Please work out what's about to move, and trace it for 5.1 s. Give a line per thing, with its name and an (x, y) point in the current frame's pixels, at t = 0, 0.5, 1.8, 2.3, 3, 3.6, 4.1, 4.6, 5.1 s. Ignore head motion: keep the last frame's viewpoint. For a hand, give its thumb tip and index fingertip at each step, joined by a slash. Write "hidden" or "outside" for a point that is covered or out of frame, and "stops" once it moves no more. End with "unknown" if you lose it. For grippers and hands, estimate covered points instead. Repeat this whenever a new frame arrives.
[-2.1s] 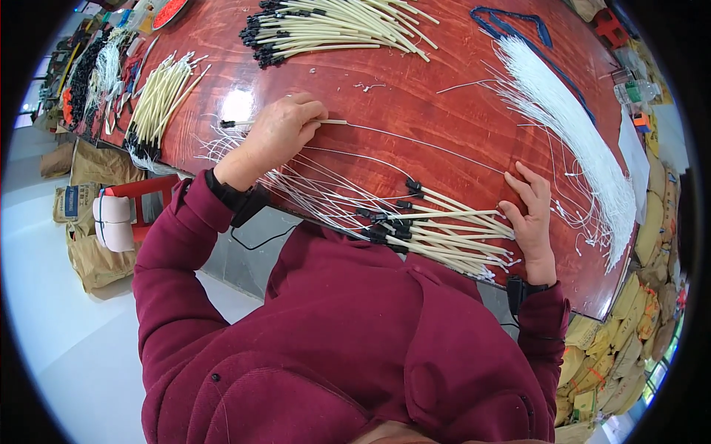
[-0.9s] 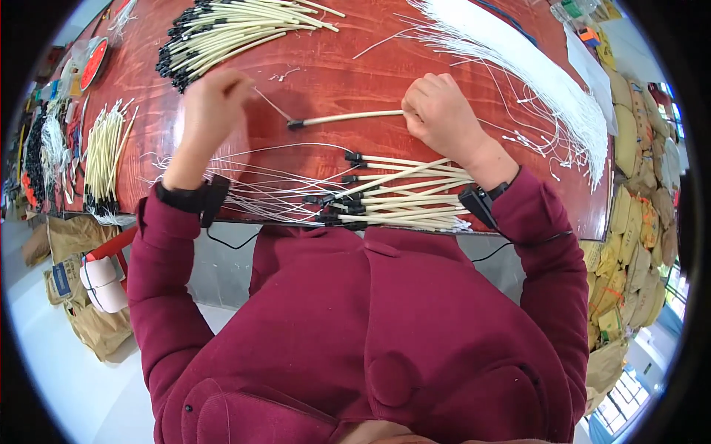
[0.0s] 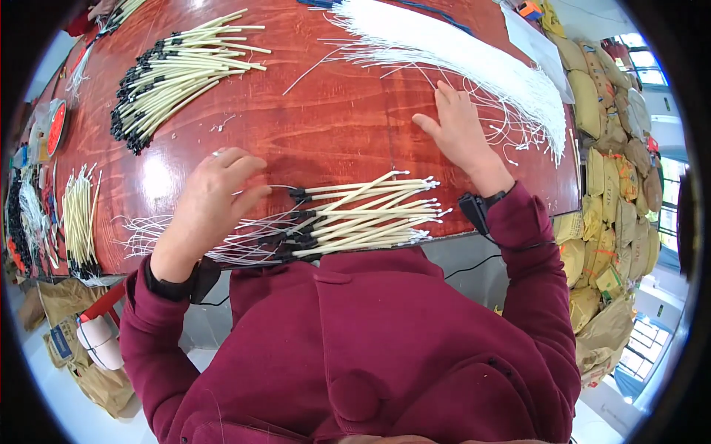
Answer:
white cord: hidden (391, 119) (325, 132) (327, 130) (322, 131) (337, 124) (352, 118) (362, 135) (376, 135)
cream tube with black tip: hidden hidden hidden (185, 113) (192, 198) (194, 197) (287, 132) (292, 135) (297, 142)
left hand: (257, 186)/(255, 165) (376, 113)/(387, 99) (225, 132)/(215, 128) (200, 104)/(202, 93) (218, 178)/(218, 177) (221, 175)/(220, 174) (326, 138)/(326, 134) (236, 148)/(231, 132) (280, 146)/(281, 137)
right hand: (420, 114)/(435, 89) (405, 174)/(403, 141) (408, 153)/(402, 118) (409, 146)/(401, 115) (408, 144)/(401, 116) unknown

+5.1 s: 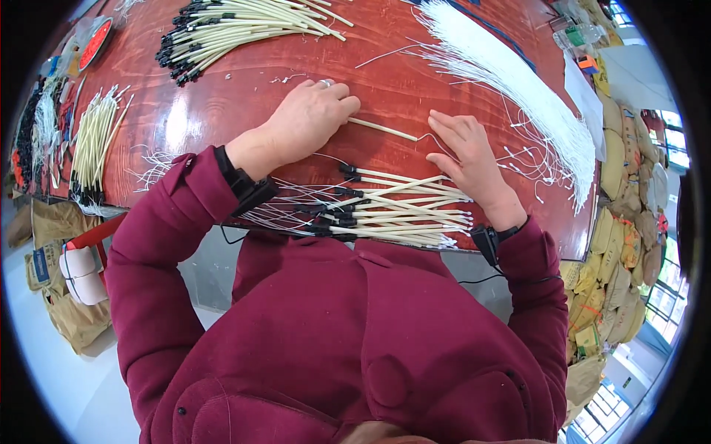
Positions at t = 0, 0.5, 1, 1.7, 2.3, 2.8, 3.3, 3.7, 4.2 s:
white cord: (433, 139) (431, 136) (425, 131) (438, 138) (438, 142) (372, 122) (304, 108) stops
cream tube with black tip: (358, 121) (355, 114) (357, 115) (362, 112) (363, 116) (365, 118) (373, 119) (377, 117) (380, 120)
left hand: (339, 119)/(343, 111) (337, 113)/(345, 109) (341, 115)/(352, 110) (359, 114)/(368, 108) (364, 117)/(369, 113) (367, 120)/(372, 116) (384, 126)/(386, 119) (377, 103)/(380, 86) (286, 100)/(291, 89)
right hand: (433, 158)/(431, 119) (433, 165)/(433, 128) (431, 176)/(428, 130) (437, 153)/(443, 139) (441, 147)/(440, 129) (438, 149)/(437, 142) (434, 150)/(429, 133) (433, 144)/(433, 137) (447, 147)/(446, 142)

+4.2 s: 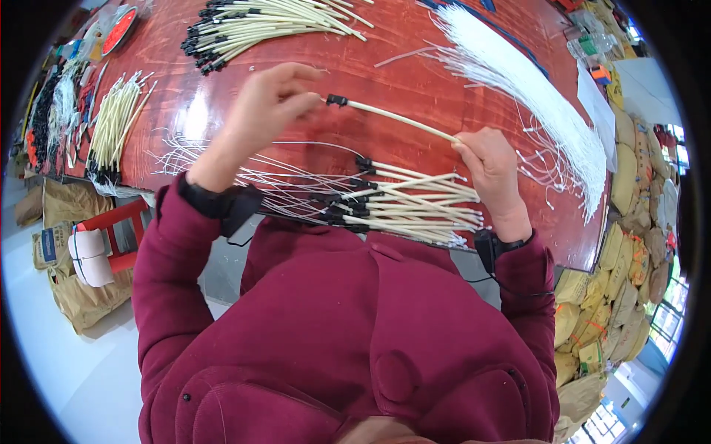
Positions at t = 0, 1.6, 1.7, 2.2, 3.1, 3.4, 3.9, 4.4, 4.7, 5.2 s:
white cord: (404, 55) (399, 80) (396, 78) (387, 86) (381, 107) (375, 106) stops
cream tube with black tip: hidden hidden hidden hidden hidden hidden (281, 38) (212, 116) (217, 118) (218, 114)
left hand: (305, 91)/(311, 82) (306, 110)/(302, 110) (304, 111)/(301, 111) (299, 116)/(301, 114) (280, 87)/(274, 84) (298, 30)/(300, 20) (304, 42)/(315, 35) (252, 103)/(256, 96) (256, 104)/(260, 97) (260, 102)/(265, 95)
right hand: (459, 145)/(459, 140) (475, 154)/(479, 119) (472, 151)/(477, 115) (410, 123)/(410, 84) (477, 152)/(475, 135) (479, 148)/(476, 134) stops

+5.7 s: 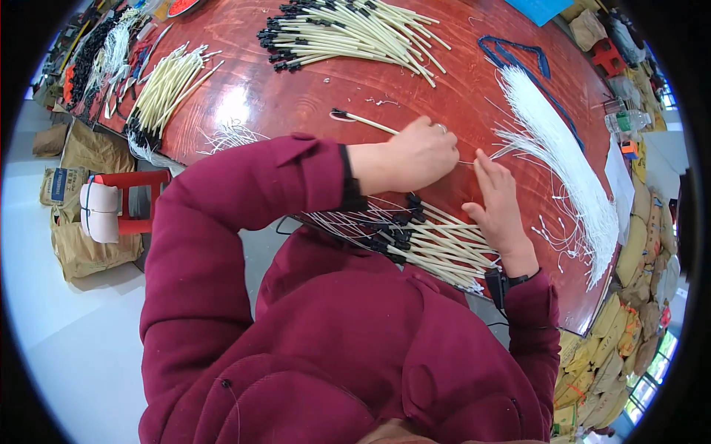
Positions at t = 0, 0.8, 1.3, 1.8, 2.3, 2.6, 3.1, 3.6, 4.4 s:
white cord: (467, 163) (393, 145) (331, 134) (315, 96) (296, 52) (316, 92) hidden hidden hidden
cream tube with black tip: (393, 131) (398, 127) (391, 135) (332, 92) (454, 117) (465, 165) (455, 217) hidden hidden
left hand: (429, 163)/(431, 155) (342, 130)/(338, 121) (327, 131)/(328, 122) (254, 54)/(257, 64) (238, 36)/(234, 47) (221, 62)/(218, 55) (245, 110)/(243, 99) (421, 239)/(446, 211) (461, 195)/(471, 176)
right hand: (468, 197)/(478, 162) (436, 158)/(439, 138) (434, 153)/(446, 132) (414, 124)/(436, 122) (503, 173)/(522, 177) (504, 204)/(520, 208) (492, 254)/(499, 234) (499, 230)/(508, 206) (507, 194)/(521, 170)

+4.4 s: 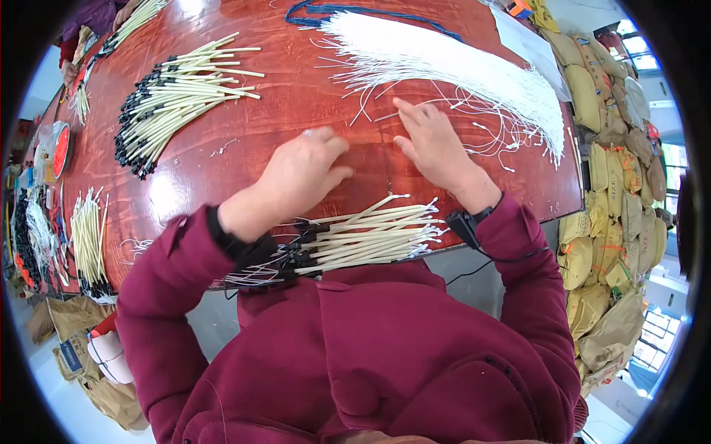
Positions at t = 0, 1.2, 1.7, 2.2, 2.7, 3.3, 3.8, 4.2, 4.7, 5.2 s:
white cord: (398, 113) (369, 147) (353, 155) (353, 153) (351, 154) (350, 155) (348, 156) (366, 147) (387, 136) (404, 127)
cream tube with black tip: hidden hidden hidden hidden (195, 121) (195, 199) (199, 199) (283, 158) (291, 158) (293, 155)
left hand: (346, 177)/(344, 152) (269, 161)/(268, 154) (258, 170)/(259, 165) (192, 120)/(191, 110) (207, 123)/(213, 108) (231, 182)/(230, 175) (236, 181)/(235, 175) (335, 162)/(333, 158) (230, 172)/(224, 149) (214, 163)/(213, 160)
right hand: (401, 139)/(401, 106) (401, 176)/(398, 148) (410, 174)/(402, 145) (413, 170)/(403, 143) (411, 168)/(402, 142) unknown

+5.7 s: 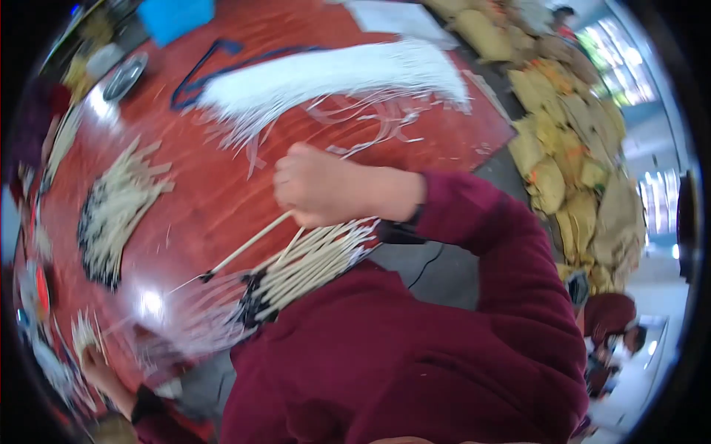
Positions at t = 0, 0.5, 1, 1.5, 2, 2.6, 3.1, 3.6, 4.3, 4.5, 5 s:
white cord: hidden hidden hidden (287, 114) (276, 183) (258, 194) (258, 197) (261, 196) (257, 199) (256, 200) hidden
cream tube with black tip: hidden hidden hidden hidden hidden hidden hidden (137, 208) (152, 303) (160, 299) (167, 300)
left hand: (90, 347)/(90, 346) (185, 240)/(173, 224) (252, 168)/(253, 161) (275, 135)/(272, 133) (212, 247)/(211, 240) (201, 246)/(195, 242) (144, 201)/(140, 192) (152, 191)/(154, 182) (181, 270)/(180, 267) (189, 271)/(189, 268) (195, 270)/(195, 265)
right hand: (300, 210)/(301, 204) (306, 171)/(288, 148) (316, 162)/(300, 135) (316, 154)/(299, 130) (320, 156)/(305, 131) (318, 183)/(301, 157) (317, 178)/(299, 157) stops

